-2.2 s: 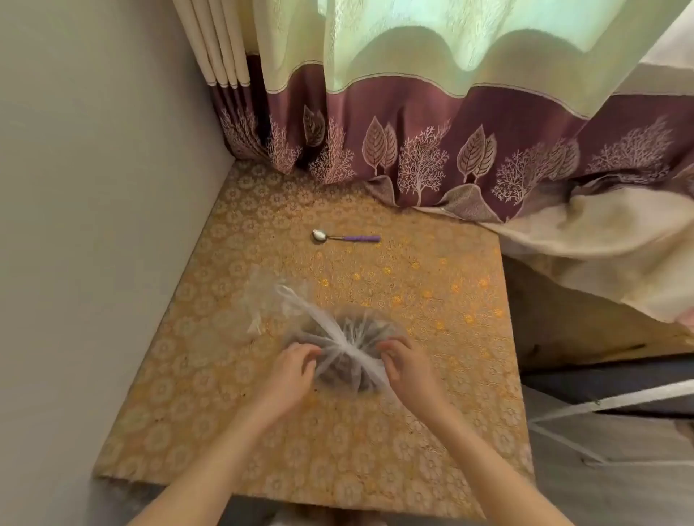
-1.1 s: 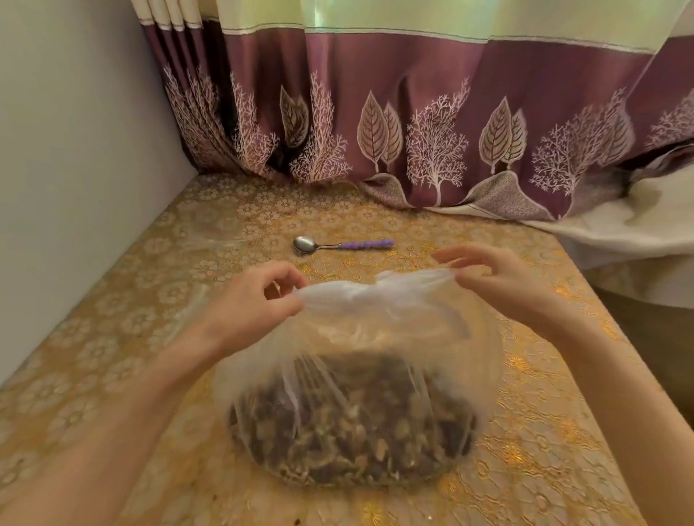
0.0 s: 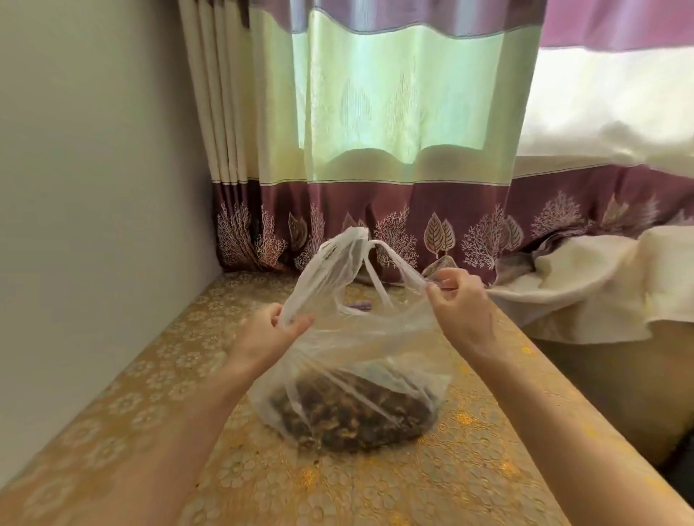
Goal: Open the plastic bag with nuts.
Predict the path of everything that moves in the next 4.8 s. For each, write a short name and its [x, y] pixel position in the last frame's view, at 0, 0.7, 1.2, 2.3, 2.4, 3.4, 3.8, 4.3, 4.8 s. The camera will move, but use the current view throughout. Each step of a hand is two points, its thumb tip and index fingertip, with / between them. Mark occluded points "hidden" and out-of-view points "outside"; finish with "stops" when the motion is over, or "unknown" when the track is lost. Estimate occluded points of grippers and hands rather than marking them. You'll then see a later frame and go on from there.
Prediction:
large plastic bag of nuts: [352, 369] [341, 375] [347, 391] [352, 399] [352, 398] [354, 401] [347, 393] [345, 391] [347, 398]
left hand: [314, 311]/[300, 318] [260, 327]/[258, 325] [227, 347]/[240, 344] [262, 359]/[268, 346] [265, 362]/[278, 350] [304, 439]/[315, 405] [289, 440]/[282, 462] [278, 391]/[239, 379] [257, 386]/[259, 385]
right hand: [431, 280]/[435, 274] [383, 318]/[392, 319] [424, 363]/[450, 390] [420, 336]/[409, 348] [417, 342]/[401, 346] [410, 428]/[400, 409] [435, 443]/[438, 450] [417, 390]/[431, 424] [445, 385]/[445, 399]

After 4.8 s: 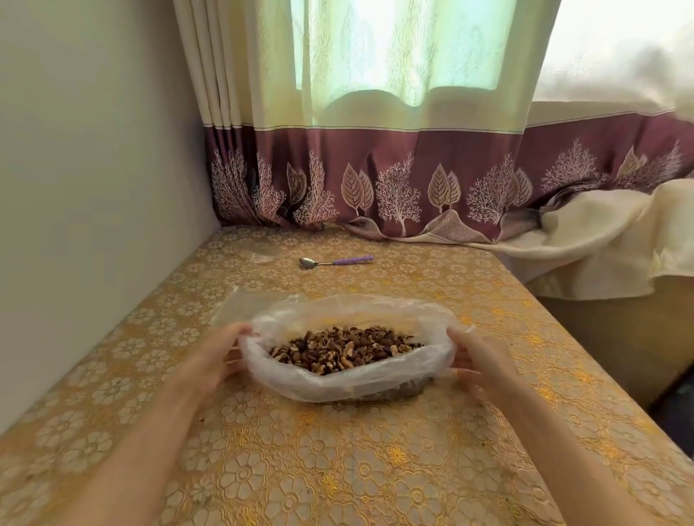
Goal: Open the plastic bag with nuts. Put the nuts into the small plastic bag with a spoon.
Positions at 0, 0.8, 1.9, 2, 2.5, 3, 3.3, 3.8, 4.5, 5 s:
large plastic bag of nuts: [347, 349] [348, 362] [349, 364] [349, 367] [348, 376] stops
small clear zip bag: [260, 253] [260, 253] [260, 253] [260, 253] [260, 253] [260, 253] [254, 249] [212, 250] [252, 250] [293, 257]
metal spoon with purple handle: [336, 261] [336, 261] [336, 261] [336, 261] [336, 261] [336, 261] [336, 261] [336, 261] [334, 261] [355, 240]
left hand: [257, 331]/[260, 331] [317, 315]/[326, 304] [303, 289]/[301, 309] [305, 294]/[301, 318] [230, 286]/[232, 278] [225, 300]/[227, 287] [225, 301]/[226, 286] [238, 256]/[226, 245] [241, 259]/[240, 258] [301, 279]/[302, 280]
right hand: [445, 333]/[444, 346] [402, 299]/[399, 314] [412, 308]/[410, 322] [410, 313]/[406, 327] [347, 262]/[348, 261] [271, 260]/[264, 246] [264, 255]/[268, 261] [224, 250]/[215, 256] [341, 261]/[347, 256] [339, 256]/[347, 277]

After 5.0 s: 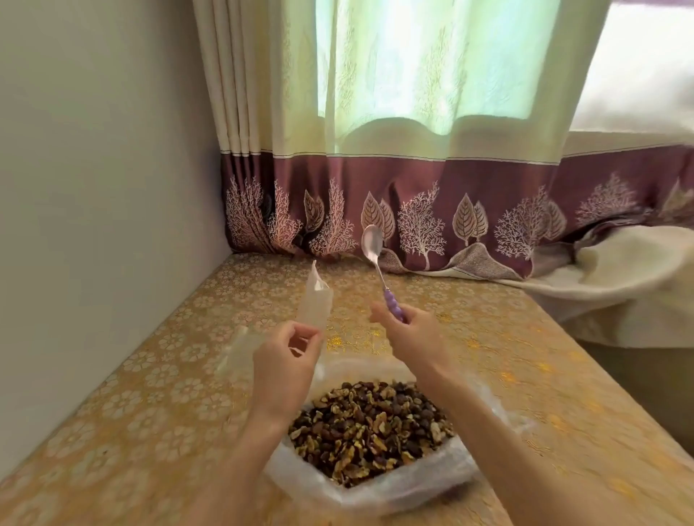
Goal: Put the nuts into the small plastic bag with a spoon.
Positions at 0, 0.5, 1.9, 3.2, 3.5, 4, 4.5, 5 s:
small clear zip bag: [314, 304] [325, 335] [358, 366] [350, 386] [344, 381] [362, 407] [362, 406] [317, 393]
metal spoon with purple handle: [386, 287] [378, 365] [435, 356] [425, 359] [421, 361] [404, 361] [392, 370] [421, 355]
left hand: [325, 333]/[325, 335] [380, 400]/[375, 414] [364, 375]/[307, 315] [322, 370]/[313, 356] [321, 364]/[280, 306] [389, 454]/[382, 363] [394, 454]/[378, 371] [360, 415]/[335, 353]
right hand: [368, 306]/[376, 328] [363, 396]/[358, 393] [414, 375]/[414, 382] [399, 397]/[422, 403] [397, 399]/[415, 406] [390, 395]/[416, 422] [383, 405]/[380, 391] [410, 377]/[408, 375]

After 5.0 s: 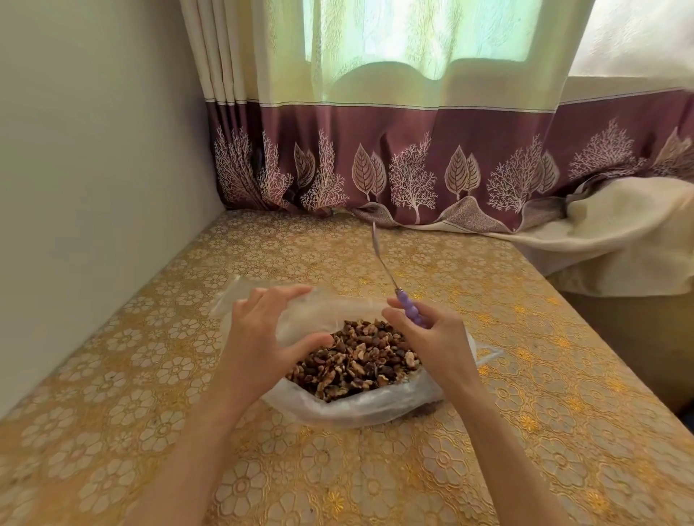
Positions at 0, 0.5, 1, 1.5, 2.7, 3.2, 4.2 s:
small clear zip bag: [300, 323] [287, 322] [286, 322] [284, 318] [263, 318] [264, 322] [269, 323]
metal spoon with purple handle: [397, 289] [401, 296] [407, 307] [405, 312] [342, 264] [408, 300] [402, 315]
left hand: [336, 336]/[315, 286] [322, 328]/[298, 281] [324, 326]/[297, 282] [320, 333]/[297, 283] [292, 307]/[263, 279] [296, 299]/[273, 281] [298, 305]/[276, 283]
right hand: [386, 308]/[384, 307] [420, 292]/[418, 295] [425, 286]/[412, 303] [424, 284]/[408, 311] [376, 234]/[360, 261] [432, 272]/[421, 295] [420, 285]/[408, 314]

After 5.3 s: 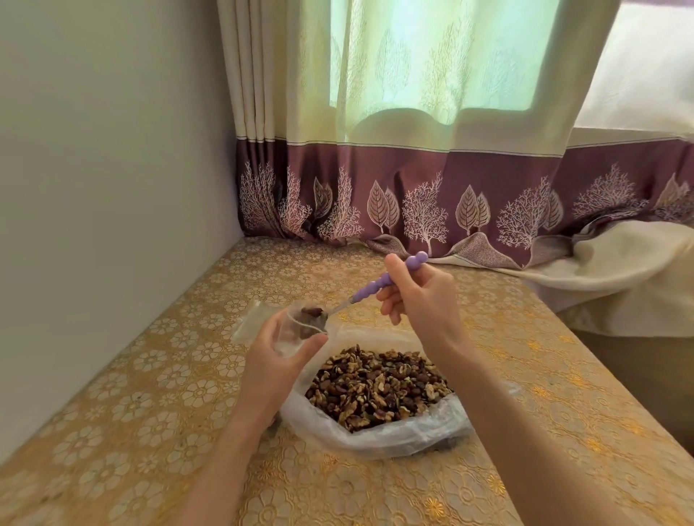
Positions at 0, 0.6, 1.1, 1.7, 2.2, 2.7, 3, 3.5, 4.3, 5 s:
metal spoon with purple handle: [363, 293] [409, 293] [434, 328] [420, 345] [421, 326] [366, 285] [354, 283] [426, 319] [403, 345] [411, 329]
left hand: [329, 338]/[306, 308] [319, 326]/[301, 308] [321, 333]/[305, 305] [324, 333]/[306, 308] [328, 337]/[311, 312] [328, 331]/[296, 301] [319, 332]/[294, 306] [308, 326]/[291, 300] [313, 325]/[294, 302] [320, 332]/[304, 308]
right hand: [389, 257]/[377, 289] [451, 267]/[433, 288] [455, 305]/[445, 323] [438, 317]/[427, 344] [455, 298]/[441, 320] [398, 245]/[385, 276] [387, 242]/[375, 272] [458, 286]/[443, 314] [424, 318]/[409, 346] [448, 303]/[427, 326]

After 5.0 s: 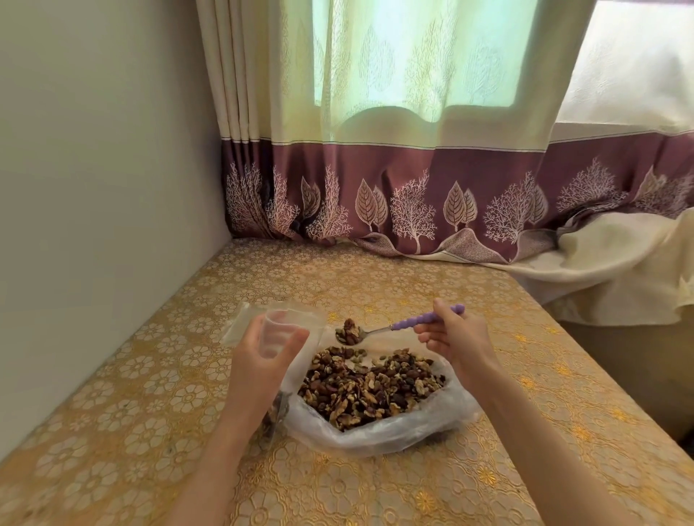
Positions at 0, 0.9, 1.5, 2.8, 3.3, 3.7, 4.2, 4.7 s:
metal spoon with purple handle: [399, 325] [374, 279] [418, 325] [394, 284] [327, 269] [371, 264] [415, 335] [394, 345]
right hand: [435, 299]/[415, 322] [418, 252]/[396, 275] [442, 290]/[430, 314] [424, 254]/[414, 275] [341, 218]/[336, 255] [405, 222]/[390, 251] [438, 300]/[427, 326] [415, 317]/[398, 345]

